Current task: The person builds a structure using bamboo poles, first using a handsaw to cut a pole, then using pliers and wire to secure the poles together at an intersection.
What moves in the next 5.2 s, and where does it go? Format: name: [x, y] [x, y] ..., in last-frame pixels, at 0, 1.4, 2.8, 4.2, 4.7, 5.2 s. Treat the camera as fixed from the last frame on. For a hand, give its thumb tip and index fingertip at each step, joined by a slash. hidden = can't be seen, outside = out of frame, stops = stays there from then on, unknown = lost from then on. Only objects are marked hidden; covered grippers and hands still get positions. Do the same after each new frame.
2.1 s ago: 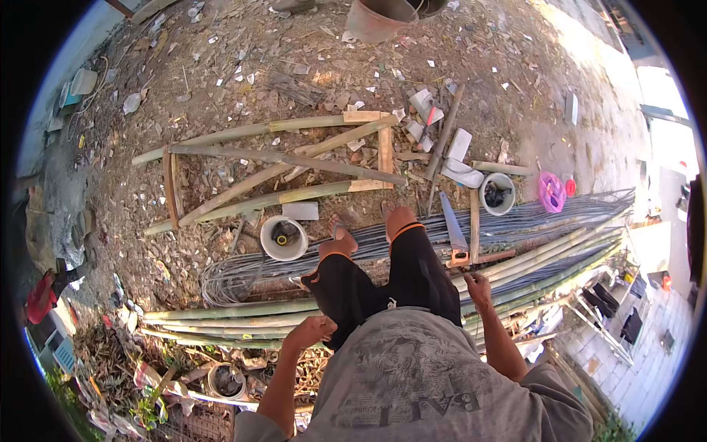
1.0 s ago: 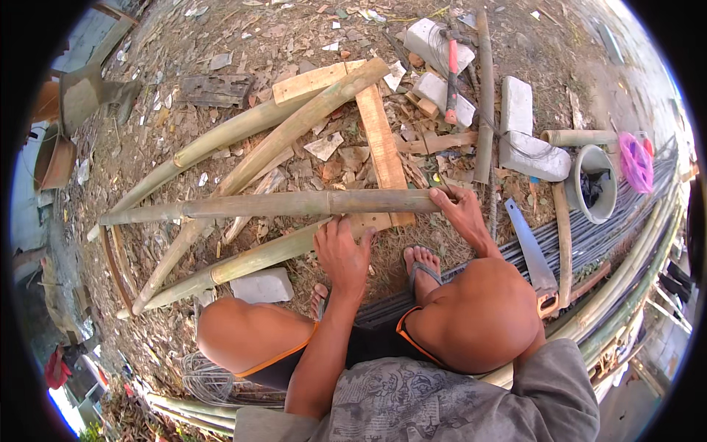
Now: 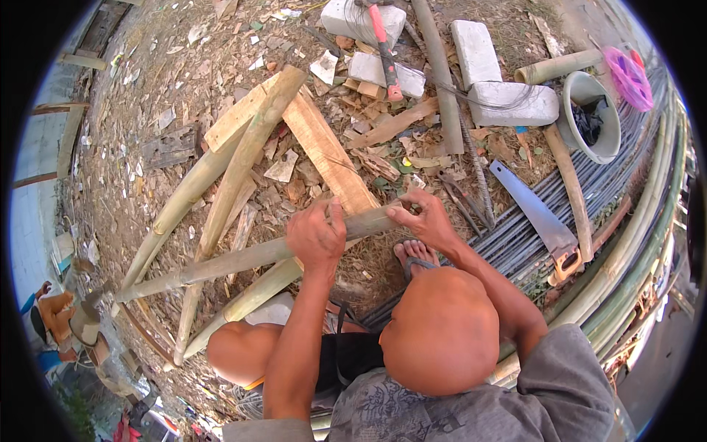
grey-brown bamboo pole: [250, 257] [196, 277] [240, 258] [218, 268] [235, 260] [237, 253]
left hand: [334, 200]/[326, 205] [329, 198]/[326, 205] [308, 202]/[306, 203] [335, 186]/[315, 185] [335, 181]/[315, 180] [314, 200]/[304, 183]
right hand: [388, 214]/[399, 208] [402, 192]/[397, 184] [442, 178]/[431, 171] [372, 232]/[362, 219] [365, 224]/[356, 222] [368, 222]/[366, 222]

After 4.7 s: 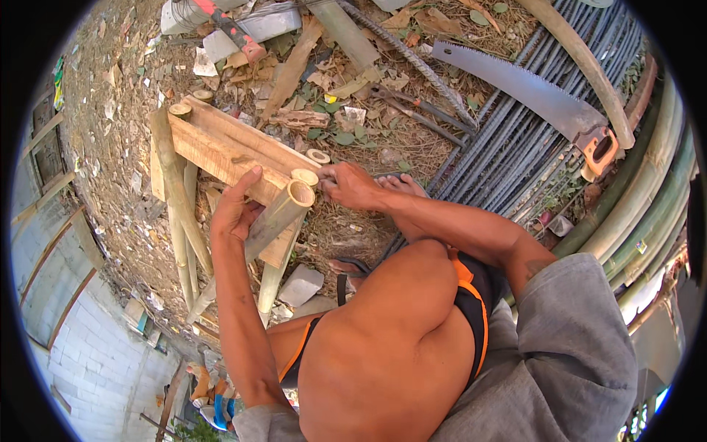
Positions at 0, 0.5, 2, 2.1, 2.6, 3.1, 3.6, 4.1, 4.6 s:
left hand: [258, 169]/[256, 167] [257, 192]/[252, 173] [240, 201]/[236, 205] [239, 197]/[236, 199] [240, 196]/[237, 197] [233, 186]/[222, 172] [254, 189]/[254, 190] [259, 190]/[262, 190] [260, 193]/[256, 194]
right hand: [326, 184]/[319, 184] [329, 179]/[330, 178] [352, 177]/[354, 170] [348, 171]/[346, 163] [353, 172]/[350, 164] [353, 173]/[350, 164] [347, 179]/[345, 174] [352, 201]/[356, 190] [330, 217]/[341, 208]

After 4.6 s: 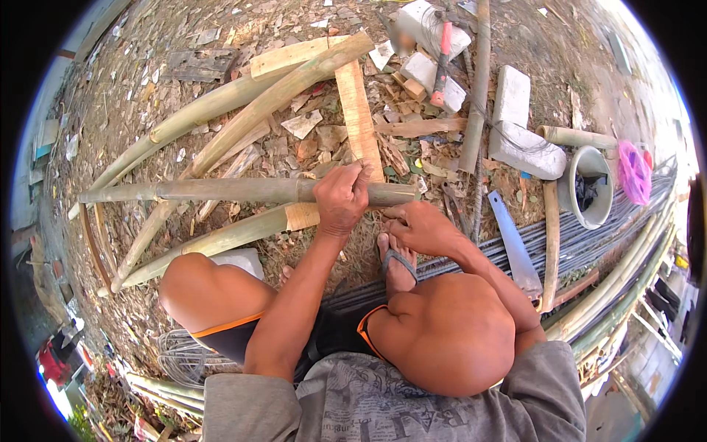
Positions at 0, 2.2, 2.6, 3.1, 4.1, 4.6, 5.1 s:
grey-brown bamboo pole: [232, 189] [232, 189] [232, 189] [232, 189] [220, 197] [192, 191] [185, 186]
left hand: [370, 166]/[363, 163] [367, 166]/[357, 170] [364, 169]/[357, 169] [387, 198]/[376, 185] [394, 208]/[375, 189] [399, 208]/[381, 189] [401, 195]/[386, 170]
right hand: [391, 227]/[394, 228] [370, 264]/[361, 252] [362, 264]/[371, 252] [501, 261]/[502, 261] [516, 284]/[534, 272] [505, 269]/[521, 259] [497, 284]/[511, 276]

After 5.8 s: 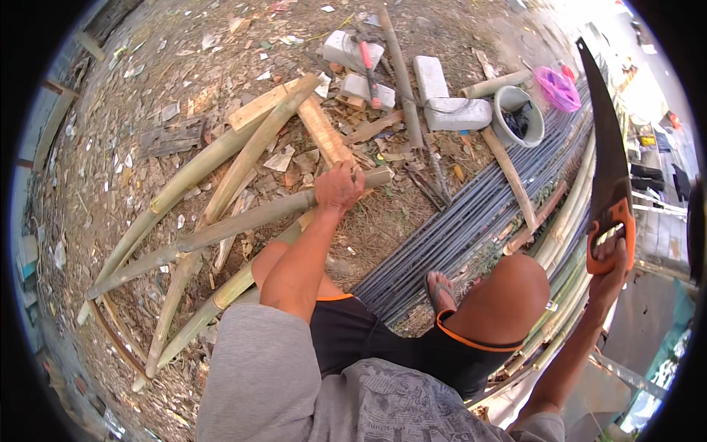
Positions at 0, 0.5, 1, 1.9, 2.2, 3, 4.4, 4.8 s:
handsaw with orange handle: [611, 166] [412, 207] [419, 221] [410, 229] [409, 234] [392, 198] [404, 223] [393, 208]
left hand: [359, 170]/[350, 170] [353, 175]/[341, 176] [360, 180]/[342, 177] [360, 180]/[342, 176] [361, 181]/[342, 177] [363, 178]/[341, 173] [361, 183]/[327, 195] [364, 185]/[326, 196]
right hand: [621, 240]/[616, 228] [429, 268]/[431, 266] [425, 277]/[433, 280] [430, 284]/[429, 279] [428, 288]/[429, 286] [410, 251]/[408, 246] [423, 282]/[423, 281] [417, 269]/[416, 268]

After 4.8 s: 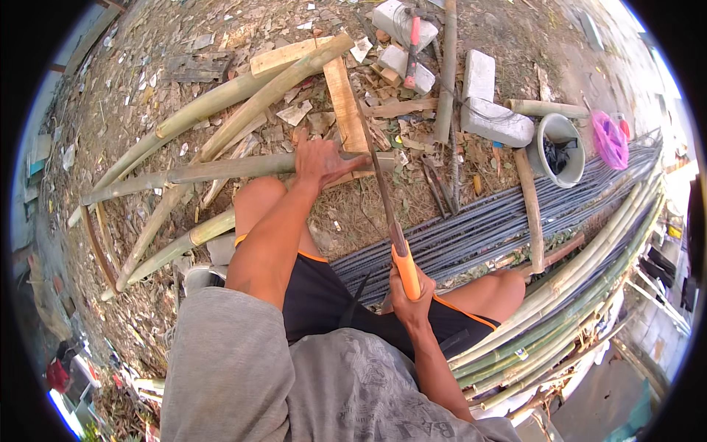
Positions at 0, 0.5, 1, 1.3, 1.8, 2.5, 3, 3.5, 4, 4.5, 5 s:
handsaw with orange handle: [387, 199] [394, 215] [391, 211] [395, 230] [401, 225] [399, 240] [401, 235] [392, 195] [382, 178] [382, 189] [382, 197]
left hand: [370, 164]/[329, 163] [367, 149]/[336, 160] [358, 146]/[338, 158] [355, 146]/[336, 159] [356, 143]/[337, 156] [356, 147]/[335, 158] [355, 145]/[337, 157] [357, 147]/[339, 157] [351, 148]/[336, 158] stops
right hand: [394, 272]/[394, 269] [400, 287]/[400, 279] [394, 272]/[396, 274] [401, 309]/[404, 294] [411, 304]/[411, 289] [406, 314]/[407, 313] [405, 299]/[407, 301] [400, 262]/[402, 264] [392, 242]/[392, 247] [393, 256]/[393, 259] [390, 263]/[393, 266]

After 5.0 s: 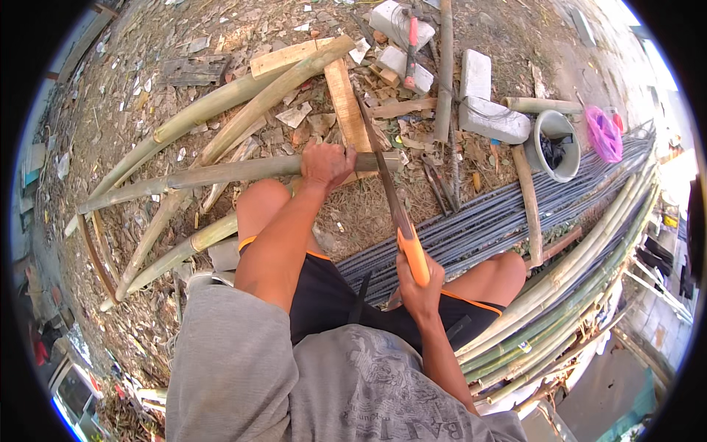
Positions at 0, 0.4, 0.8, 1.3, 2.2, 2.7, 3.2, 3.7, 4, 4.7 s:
handsaw with orange handle: [391, 193] [391, 192] [394, 175] [396, 170] [383, 165] [400, 173] [393, 183] [389, 163] [405, 206] [411, 218]
grey-brown bamboo pole: [219, 173] [240, 169] [244, 161] [238, 150] [237, 153] [240, 152] [232, 152] [241, 147] [232, 148] [230, 148]
left hand: [351, 146]/[337, 160] [353, 143]/[335, 155] [354, 135]/[332, 143] [353, 120]/[334, 130] [348, 128]/[333, 134] [348, 127]/[331, 136] [337, 121]/[323, 130] [348, 120]/[333, 128] [340, 120]/[323, 127] [339, 119]/[322, 125]
right hand: [401, 259]/[403, 261] [403, 263]/[405, 264] [393, 251]/[394, 245] [400, 238]/[401, 236] [389, 239]/[392, 239] [403, 255]/[408, 252] [401, 278]/[404, 269] [397, 236]/[401, 237] [421, 302]/[423, 295] [426, 307]/[430, 301]

